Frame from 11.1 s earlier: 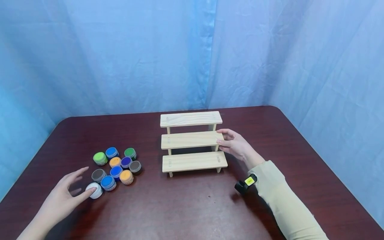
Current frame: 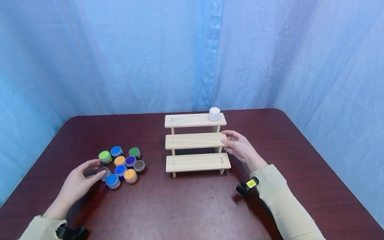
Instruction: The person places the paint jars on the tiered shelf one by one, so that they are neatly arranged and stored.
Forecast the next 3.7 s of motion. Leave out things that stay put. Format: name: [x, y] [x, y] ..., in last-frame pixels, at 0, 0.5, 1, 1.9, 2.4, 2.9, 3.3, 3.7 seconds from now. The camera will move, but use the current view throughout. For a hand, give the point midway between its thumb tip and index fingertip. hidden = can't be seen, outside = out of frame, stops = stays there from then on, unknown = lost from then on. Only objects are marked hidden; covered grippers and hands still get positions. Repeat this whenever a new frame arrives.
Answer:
brown paint jar: [104, 173] [104, 173] [104, 174] [103, 174] [99, 173] [93, 168] [97, 162] [104, 153]
left hand: [109, 165] [111, 167] [111, 170] [110, 171] [105, 169] [100, 164] [102, 158] [108, 149]

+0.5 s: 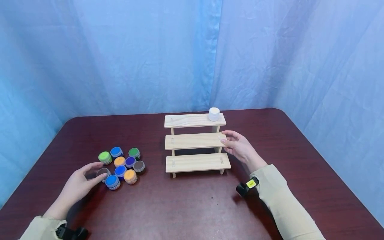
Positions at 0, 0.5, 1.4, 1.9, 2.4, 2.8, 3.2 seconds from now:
brown paint jar: [104, 175] [104, 174] [103, 174] [98, 173] [93, 169] [97, 163] [104, 154]
left hand: [111, 168] [111, 171] [109, 172] [105, 169] [100, 165] [102, 159] [108, 150]

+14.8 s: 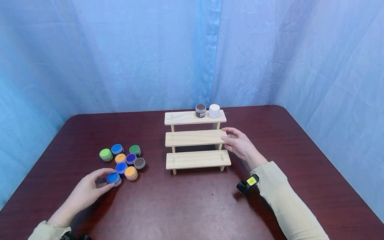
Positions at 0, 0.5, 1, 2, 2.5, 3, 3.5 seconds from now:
blue paint jar: [114, 179] [112, 180] [106, 176] [103, 159] [113, 147] [130, 134] [146, 124]
left hand: [121, 177] [119, 177] [113, 174] [109, 157] [118, 144] [134, 132] [150, 122]

